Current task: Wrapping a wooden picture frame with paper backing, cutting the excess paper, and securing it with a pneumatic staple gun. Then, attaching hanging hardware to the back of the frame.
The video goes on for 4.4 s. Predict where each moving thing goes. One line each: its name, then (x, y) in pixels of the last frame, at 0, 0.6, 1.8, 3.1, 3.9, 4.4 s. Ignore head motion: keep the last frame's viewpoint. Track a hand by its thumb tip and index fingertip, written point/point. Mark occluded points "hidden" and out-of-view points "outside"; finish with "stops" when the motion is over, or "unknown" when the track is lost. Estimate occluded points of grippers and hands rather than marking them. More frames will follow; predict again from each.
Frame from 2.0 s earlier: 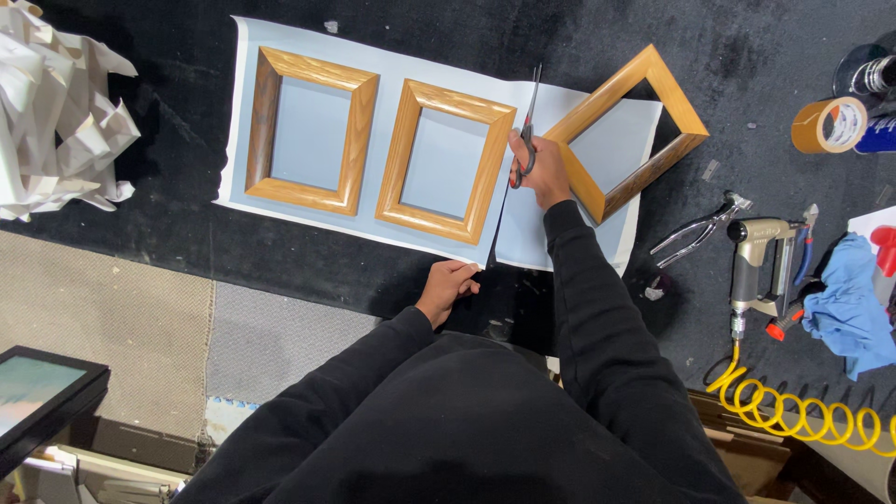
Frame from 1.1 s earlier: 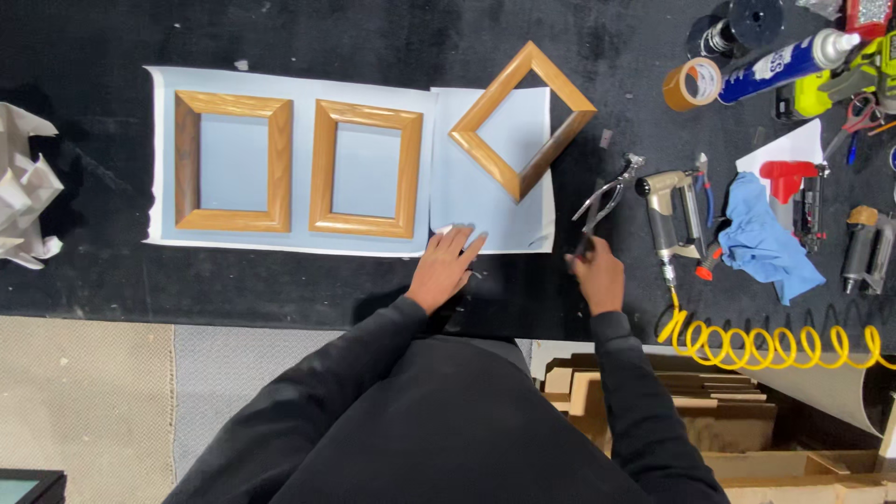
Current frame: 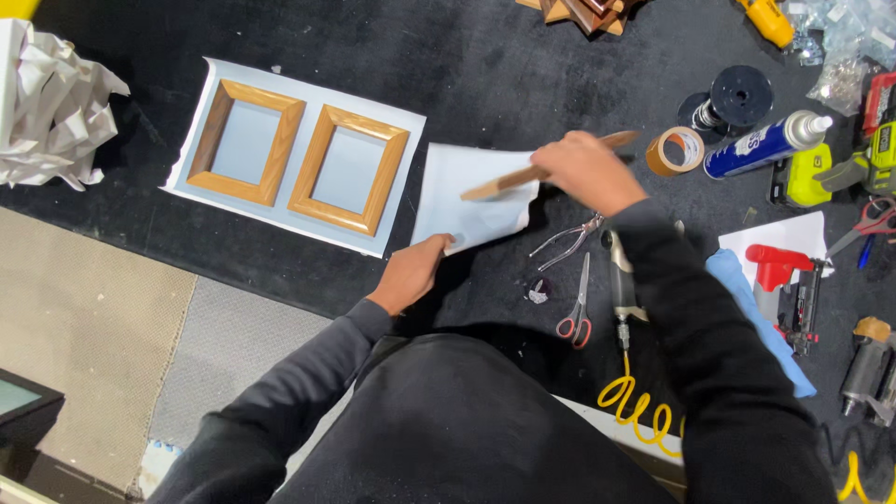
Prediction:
wooden picture frame: (549, 167) (529, 222) (628, 280) (713, 254) (455, 272) (455, 262)
small blue and white backing sheet: (473, 196) (448, 251) (463, 265) (455, 238) (456, 267) (455, 257)
left hand: (440, 253)/(445, 249) (385, 256)/(380, 250) (416, 296)/(425, 269) (404, 155)/(398, 146) (384, 265)/(387, 262) (412, 263)/(416, 244)
right hand: (543, 181)/(536, 162) (574, 222)/(581, 192) (655, 291)/(663, 278) (767, 267)/(742, 272) (441, 320)/(430, 302) (466, 332)/(453, 295)

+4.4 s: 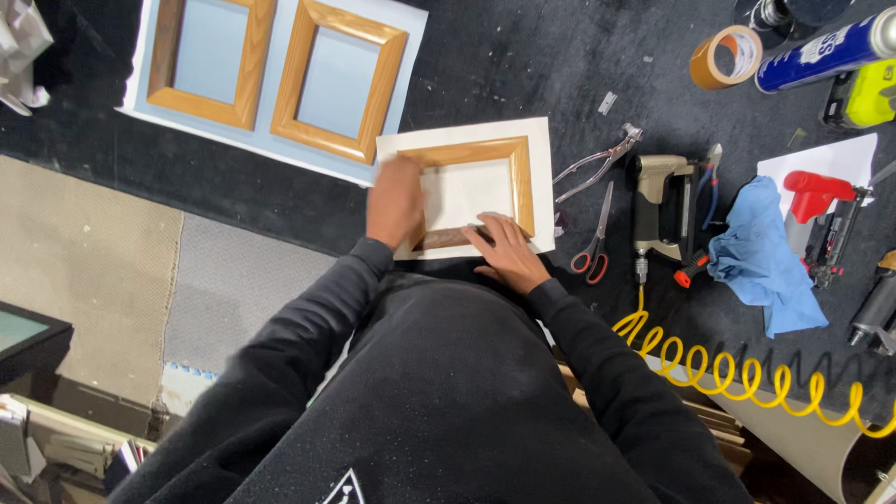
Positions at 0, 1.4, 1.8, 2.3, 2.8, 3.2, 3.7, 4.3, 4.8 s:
left hand: (416, 194)/(421, 173) (454, 253)/(456, 243) (454, 245)/(452, 245) (456, 246)/(461, 228) (458, 242)/(463, 225) (459, 248)/(462, 235) (454, 248)/(462, 234) (455, 252)/(470, 243) (465, 253)/(497, 253)
right hand: (474, 269)/(461, 230) (489, 244)/(493, 242) (490, 240)/(490, 235) (484, 245)/(485, 231) (488, 242)/(488, 229) (492, 250)/(491, 238) (486, 249)/(485, 240) (482, 249)/(485, 240) (511, 232)/(516, 221)

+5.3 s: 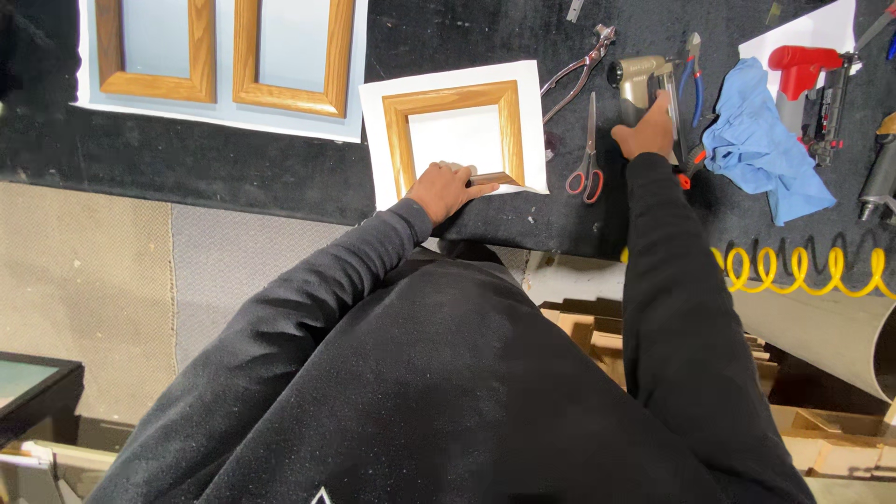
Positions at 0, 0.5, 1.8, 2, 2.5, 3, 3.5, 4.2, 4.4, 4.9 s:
pneumatic staple gun with yellow hose: (648, 101) (542, 237) (484, 217) (472, 219) (468, 227) (463, 226) (463, 224) (456, 228) (433, 238) (420, 232)
left hand: (453, 195)/(500, 182) (458, 196)/(499, 185) (439, 191)/(477, 167) (439, 189)/(469, 172) (438, 190)/(468, 173) (438, 190)/(464, 176) (438, 188)/(464, 174) (418, 207)/(422, 179) (422, 204)/(421, 182) (418, 211)/(423, 179)
right hand: (626, 128)/(658, 94) (534, 254)/(543, 258) (478, 234)/(488, 235) (465, 236)/(473, 240) (463, 241)/(467, 249) (462, 239)/(462, 251) (462, 239)/(461, 250) (451, 246)/(457, 248) (432, 253)/(438, 251) (420, 254)/(428, 243)

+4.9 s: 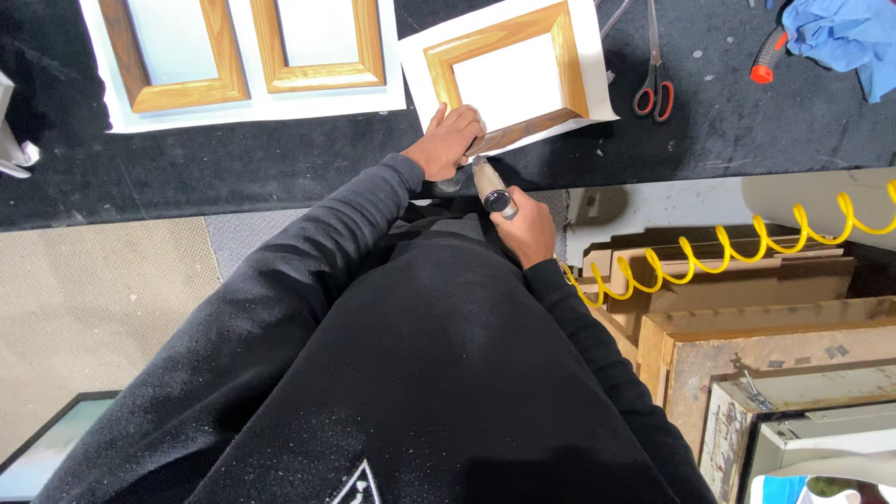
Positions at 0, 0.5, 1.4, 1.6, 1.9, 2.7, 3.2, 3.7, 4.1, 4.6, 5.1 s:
red-handled scissors: (654, 67) (654, 67) (654, 67) (654, 67) (677, 42) (682, 61) stops
wooden picture frame: (505, 80) (506, 82) (523, 91) (522, 96) (515, 101) (569, 24) (565, 44) (554, 50) (548, 54) (546, 51) (534, 48)
small blue and white backing sheet: (505, 78) (506, 79) (518, 88) (519, 93) (515, 98) (564, 19) (559, 38) (546, 28) (544, 30) (545, 27) (536, 21)
pneumatic staple gun with yellow hose: (493, 192) (492, 195) (728, 128) (737, 122) stops
chrome canvas pliers: (615, 14) (615, 14) (615, 14) (615, 14) (615, 14) (650, 13) (606, 137) (557, 84) (547, 81) (541, 81) (531, 68)
left hand: (482, 170)/(478, 136) (484, 172)/(480, 138) (490, 65)/(479, 28) (480, 75)/(472, 38) (476, 74)/(475, 50) (513, 13)/outside (517, 34)/(524, 12) (510, 61)/(530, 17) (505, 70)/(529, 17) (502, 71)/(527, 18) (523, 138)/(519, 93)
right hand: (497, 214)/(502, 202) (495, 215)/(500, 205) (694, 144)/(731, 110) (687, 119)/(718, 72) (663, 66)/(663, 44) outside (626, 175)/(601, 120) (564, 132)/(555, 72) (547, 94)/(544, 91) (543, 102)/(540, 94) (531, 81)/(525, 86)

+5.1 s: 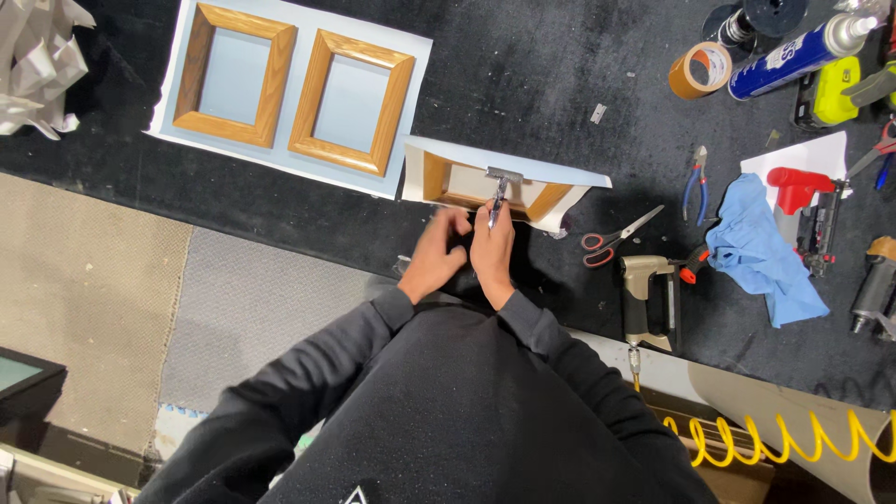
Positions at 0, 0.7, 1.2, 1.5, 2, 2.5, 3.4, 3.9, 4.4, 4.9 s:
wooden picture frame: (494, 189) (497, 190) (500, 166) stops
small blue and white backing sheet: (500, 171) (506, 174) (507, 151) stops
pneumatic staple gun with yellow hose: (650, 297) (650, 297) (650, 297) (650, 297) (650, 297) (650, 297) (648, 292) (510, 206) (500, 195) (595, 270)
chrome canvas pliers: (498, 200) (492, 214) (496, 190) (493, 187) (492, 187) (495, 187) (492, 188) (487, 188) (489, 163) (489, 188)
left hand: (464, 252)/(471, 217) (475, 253)/(483, 246) (501, 234)/(497, 227) (494, 230)/(491, 222) (483, 222)/(483, 225) (487, 215)/(486, 218) (481, 228)/(485, 232) (484, 227)/(486, 233) (487, 224)/(486, 233) (478, 224)/(480, 229)
right hand: (485, 211)/(481, 213) (550, 186)/(524, 205) (547, 155)/(529, 184) (545, 155)/(528, 186) (543, 158)/(525, 184) (545, 161)/(526, 181) (621, 298)/(653, 281) (503, 246)/(515, 226) (489, 224)/(501, 223) (566, 283)/(605, 265)

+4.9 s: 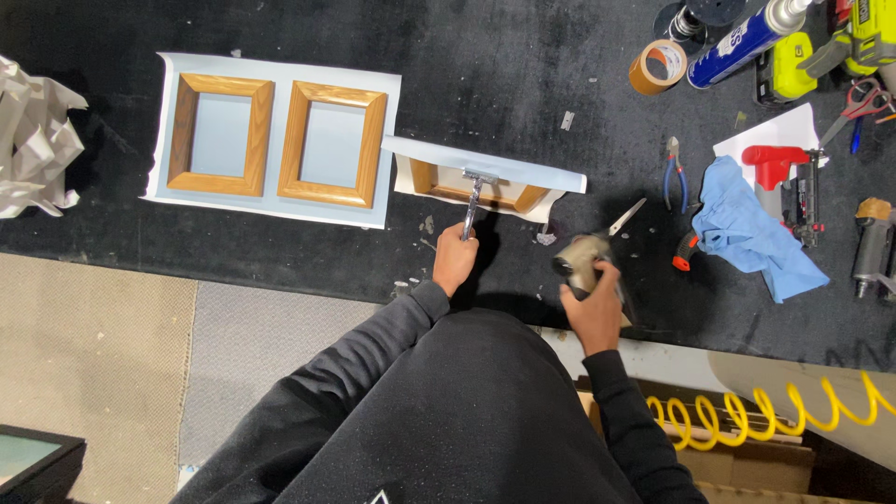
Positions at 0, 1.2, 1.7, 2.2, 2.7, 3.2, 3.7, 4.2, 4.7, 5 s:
pneumatic staple gun with yellow hose: (588, 270) (650, 287) (650, 287) (650, 287) (650, 287) (645, 287) (570, 254) (524, 221) (643, 261) (643, 249)
chrome canvas pliers: (473, 204) (512, 216) (515, 217) (516, 217) (518, 214) (505, 228) (510, 218) (516, 188) (529, 217) (535, 219)
left hand: (469, 241)/(471, 246) (509, 258)/(511, 249) (514, 257)/(516, 249) (509, 244)/(510, 244) (511, 235)/(512, 236) (494, 255)/(496, 258) (497, 251)/(499, 256) (508, 247)/(509, 255) (520, 253)/(523, 255) (527, 256)/(529, 256)
right hand: (561, 286)/(596, 263) (565, 186)/(547, 200) (567, 182)/(550, 209) (567, 180)/(551, 206) (568, 179)/(551, 202) (618, 293)/(657, 276) (556, 288)/(569, 271) (514, 261)/(529, 230) (612, 269)/(648, 251) (621, 242)/(662, 223)

